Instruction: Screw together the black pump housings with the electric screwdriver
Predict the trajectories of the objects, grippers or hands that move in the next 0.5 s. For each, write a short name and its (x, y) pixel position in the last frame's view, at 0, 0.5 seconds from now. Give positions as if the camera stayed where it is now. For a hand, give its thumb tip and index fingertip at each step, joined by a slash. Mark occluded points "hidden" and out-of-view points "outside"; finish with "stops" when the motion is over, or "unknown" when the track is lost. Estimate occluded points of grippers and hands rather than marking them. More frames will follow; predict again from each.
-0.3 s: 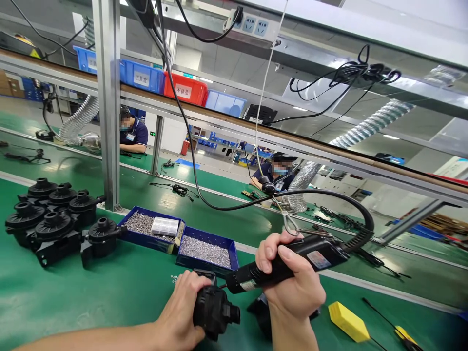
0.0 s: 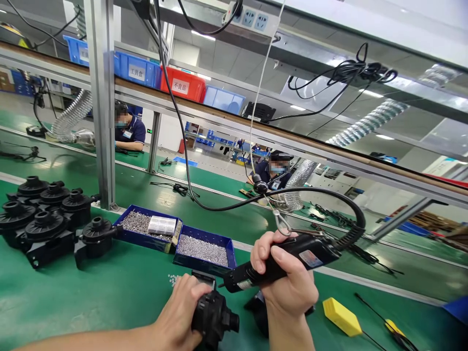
black electric screwdriver: (282, 262) (242, 257)
left hand: (193, 327)/(210, 295) outside/(202, 276)
right hand: (272, 245)/(278, 241) (233, 251)/(235, 245)

